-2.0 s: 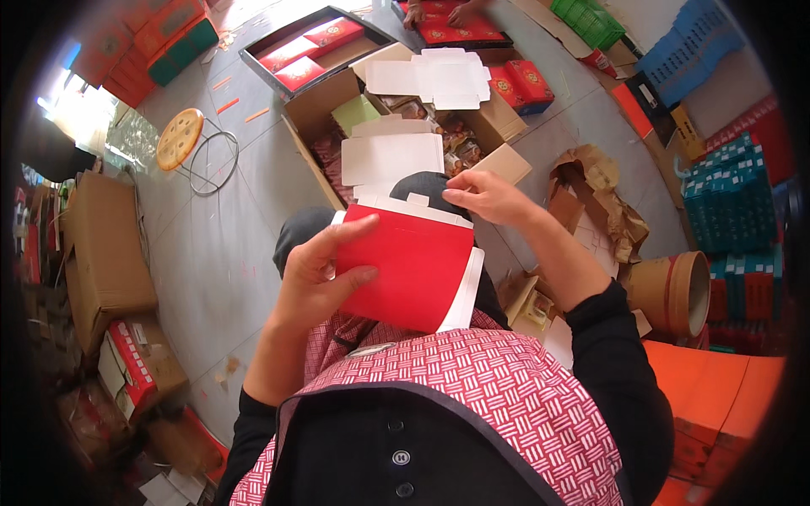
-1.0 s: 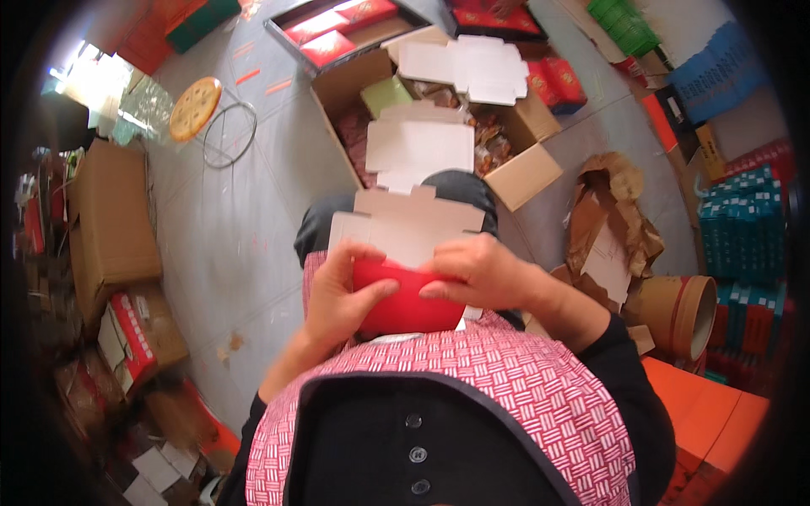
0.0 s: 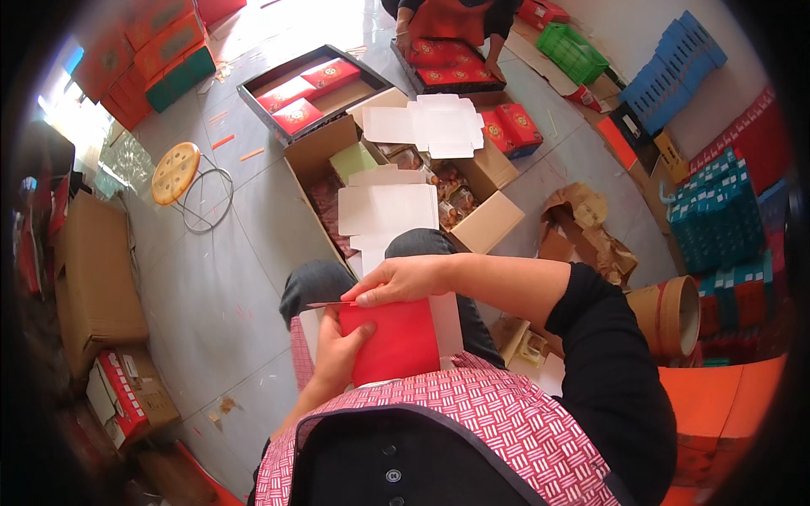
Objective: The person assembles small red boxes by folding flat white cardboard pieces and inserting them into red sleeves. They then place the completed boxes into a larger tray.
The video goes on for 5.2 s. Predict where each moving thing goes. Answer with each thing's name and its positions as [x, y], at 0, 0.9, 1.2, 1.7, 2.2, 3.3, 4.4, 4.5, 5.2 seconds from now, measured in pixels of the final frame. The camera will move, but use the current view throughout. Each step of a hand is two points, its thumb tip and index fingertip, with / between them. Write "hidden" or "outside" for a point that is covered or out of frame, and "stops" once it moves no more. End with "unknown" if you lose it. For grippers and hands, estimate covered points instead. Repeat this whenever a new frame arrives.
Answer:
red cardboard mooncake box: [392, 339] [391, 344] [388, 344] [389, 344] [384, 343] [334, 290] [350, 341] [352, 342] [344, 343]
left hand: [372, 322]/[359, 299] [374, 335]/[359, 316] [369, 332]/[357, 315] [365, 328]/[371, 319] [361, 322]/[367, 317] [292, 275]/[277, 251] [303, 312]/[305, 306] [307, 315]/[307, 308] [306, 323]/[289, 305]
right hand: [361, 302]/[349, 303] [385, 306]/[360, 304] [385, 309]/[357, 304] [389, 311]/[362, 304] [406, 310]/[379, 303] [388, 273]/[376, 241] [335, 278]/[346, 281] [325, 292]/[333, 291] [329, 300]/[312, 296]

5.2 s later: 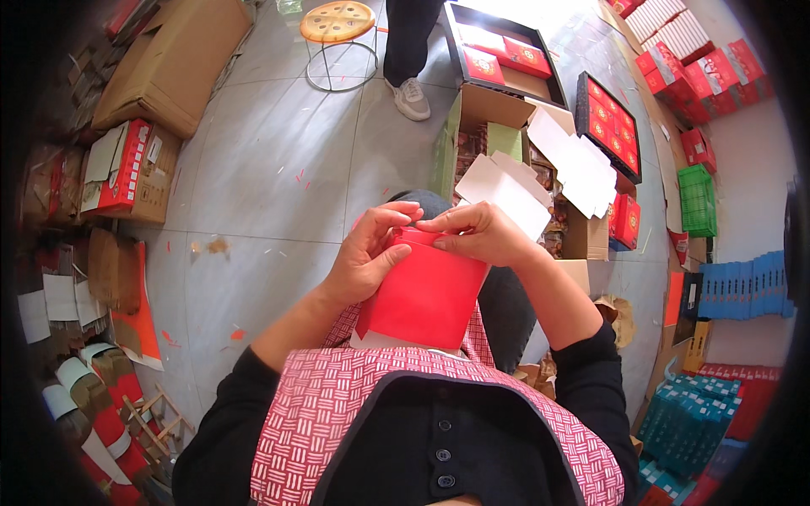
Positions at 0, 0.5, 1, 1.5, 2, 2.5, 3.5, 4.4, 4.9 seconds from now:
red cardboard mooncake box: [424, 291] [425, 286] [434, 274] [433, 272] [436, 272] [424, 297] [435, 216] [470, 83] [470, 77]
red and white cardboard box blank: [504, 196] [504, 196] [504, 196] [504, 196] [504, 196] [504, 196] [503, 201] [547, 236] [547, 236]
stack of flat white box blanks: [504, 199] [504, 199] [504, 199] [504, 199] [504, 199] [504, 199] [502, 206] [544, 239] [544, 239]
mooncake in pink wrapper: hidden hidden hidden hidden hidden hidden hidden [457, 191] [530, 163]
left hand: [407, 248]/[408, 220] [403, 238]/[402, 234] [465, 254]/[463, 239] [471, 253]/[470, 236] [472, 255]/[471, 237] [419, 260]/[418, 245] [429, 162]/[433, 152] [412, 64]/[422, 67] [400, 64]/[410, 68]
right hand: [437, 243]/[423, 227] [471, 215]/[460, 215] [478, 238]/[467, 235] [487, 240]/[477, 233] [489, 248]/[482, 252] [479, 256]/[466, 254] [538, 208]/[537, 209] [459, 213]/[452, 195] [531, 169]/[539, 163]

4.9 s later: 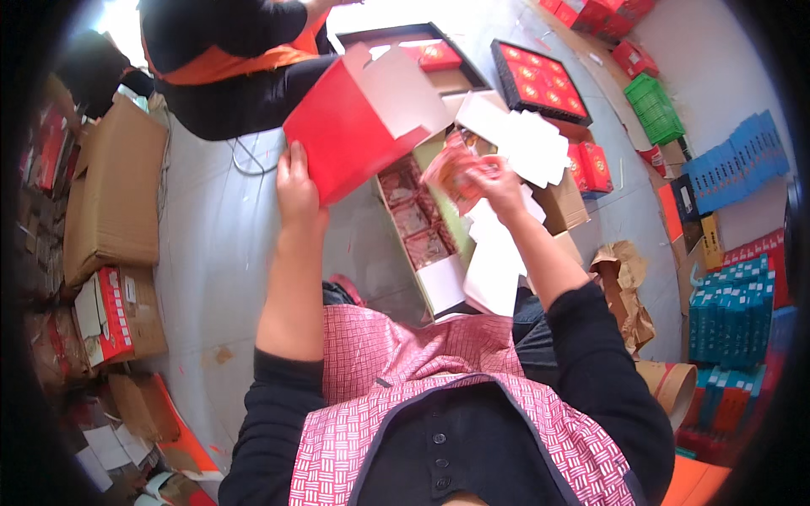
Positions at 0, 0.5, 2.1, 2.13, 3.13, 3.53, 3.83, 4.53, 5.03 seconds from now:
red cardboard mooncake box: [357, 124] [412, 187] [517, 367] stops
mooncake in pink wrapper: [458, 172] [503, 154] hidden hidden hidden hidden hidden hidden hidden
left hand: [283, 150]/[297, 144] [341, 198]/[347, 185] [504, 332]/[512, 332] [505, 333]/[513, 333] [519, 351]/[518, 344] [510, 345]/[506, 339] [509, 344]/[507, 339] [505, 344]/[500, 340] [505, 347]/[512, 317]
right hand: [461, 178]/[467, 167] [514, 172]/[528, 155] [559, 342]/[554, 336] [550, 335]/[545, 329] [538, 338]/[528, 328] [556, 341]/[557, 336] [556, 333]/[557, 332] [556, 342]/[550, 346] [552, 353]/[550, 351]

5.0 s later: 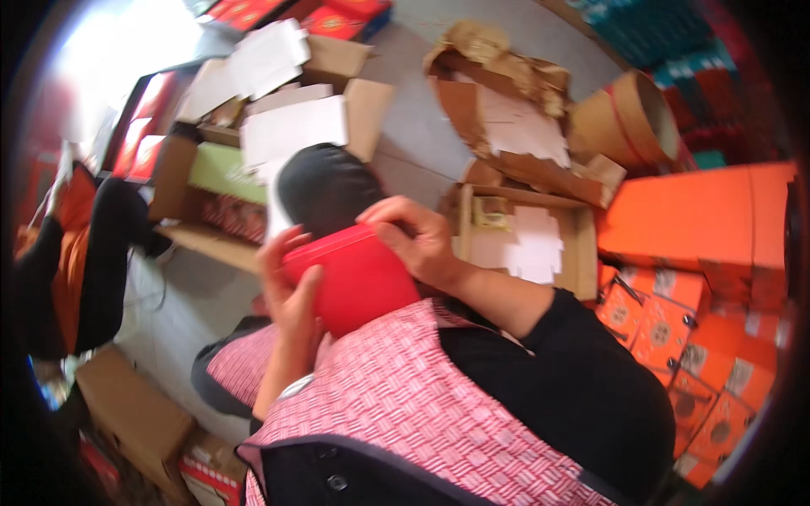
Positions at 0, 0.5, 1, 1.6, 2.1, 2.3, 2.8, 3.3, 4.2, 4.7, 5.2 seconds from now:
red cardboard mooncake box: [354, 278] [358, 282] [322, 272] [242, 211] [196, 171] [169, 118] [136, 107] [156, 125] stops
mooncake in yellow-green wrapper: [494, 214] [494, 214] hidden hidden hidden hidden hidden hidden hidden [485, 206] [505, 178]
left hand: [323, 266]/[298, 237] [334, 270]/[316, 250] [268, 233]/[281, 228] [209, 239]/[231, 224] [202, 212]/[205, 196] [177, 219]/[186, 212] [164, 254]/[166, 245] [154, 248]/[161, 239] [156, 282]/[158, 271] [231, 266]/[234, 260] [296, 214]/[269, 212]
right hand: [377, 227]/[376, 226] [392, 224]/[379, 233] [342, 234]/[310, 218] [267, 223]/[257, 204] [216, 202]/[216, 181] [192, 123]/[201, 112] [150, 95]/[145, 81] [162, 119]/[161, 124] [341, 50]/[337, 34] [477, 224]/[505, 215] [516, 193]/[518, 192]

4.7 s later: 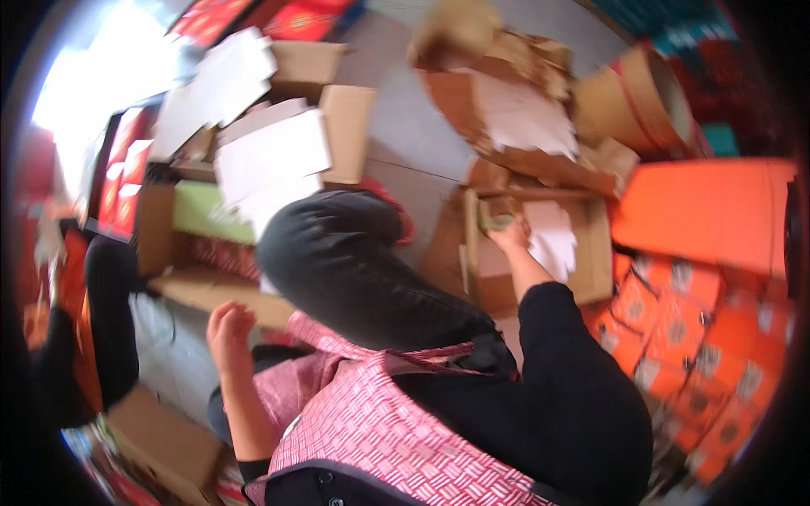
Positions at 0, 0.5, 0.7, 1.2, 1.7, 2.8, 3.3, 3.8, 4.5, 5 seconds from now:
red and white cardboard box blank: [272, 164] [272, 164] [278, 170] [290, 175] [296, 168] [268, 188] [259, 209] [253, 208] [254, 235] [219, 256]
mooncake in yellow-green wrapper: [499, 215] [525, 197] [405, 85] [186, 284] stops
left hand: [232, 310]/[234, 302] [293, 241]/[264, 241] [317, 240]/[263, 235] [310, 250]/[294, 242] [304, 236]/[305, 236] [289, 228]/[289, 215] [251, 242]/[262, 245] [253, 252]/[266, 249] [261, 293]/[235, 256] [239, 286]/[195, 264]
right hand: [489, 227]/[518, 215] [531, 200]/[534, 197] [478, 108]/[511, 56] [310, 239]/[306, 191] [337, 248]/[326, 209] [302, 214]/[307, 205] [295, 227]/[303, 229] [296, 250]/[304, 250] [291, 260]/[298, 261] [197, 220]/[201, 217]

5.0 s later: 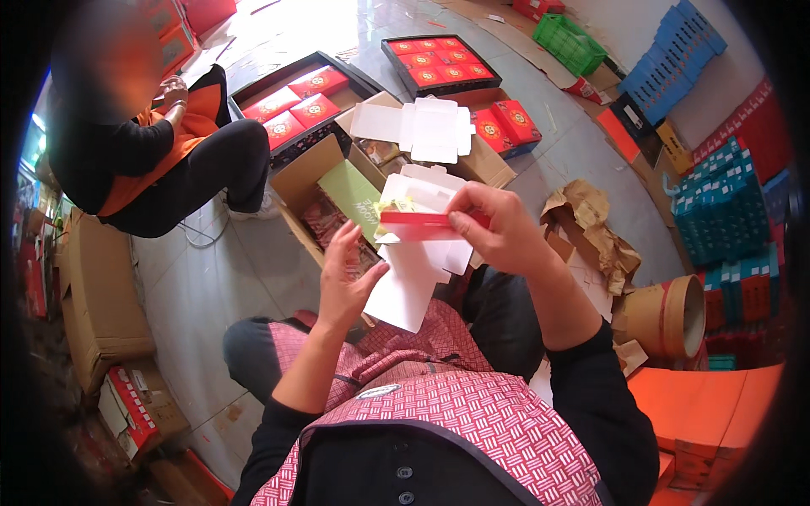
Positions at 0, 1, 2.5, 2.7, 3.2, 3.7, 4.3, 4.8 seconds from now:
red and white cardboard box blank: [424, 240] [454, 336] [445, 343] [447, 339] [444, 343] [443, 342] [470, 301] [473, 308]
left hand: [386, 268]/[363, 229] [430, 332]/[435, 320] [435, 318]/[441, 316] [431, 312]/[439, 312] [429, 315]/[436, 315] [429, 315]/[438, 314] [449, 287]/[433, 242] [449, 268]/[448, 255]
right hand: [457, 214]/[455, 214] [460, 279]/[442, 305] [458, 321]/[437, 300] [468, 320]/[445, 300] [479, 331]/[450, 316] [474, 339]/[446, 320] [521, 280]/[511, 261] [522, 275]/[510, 265]

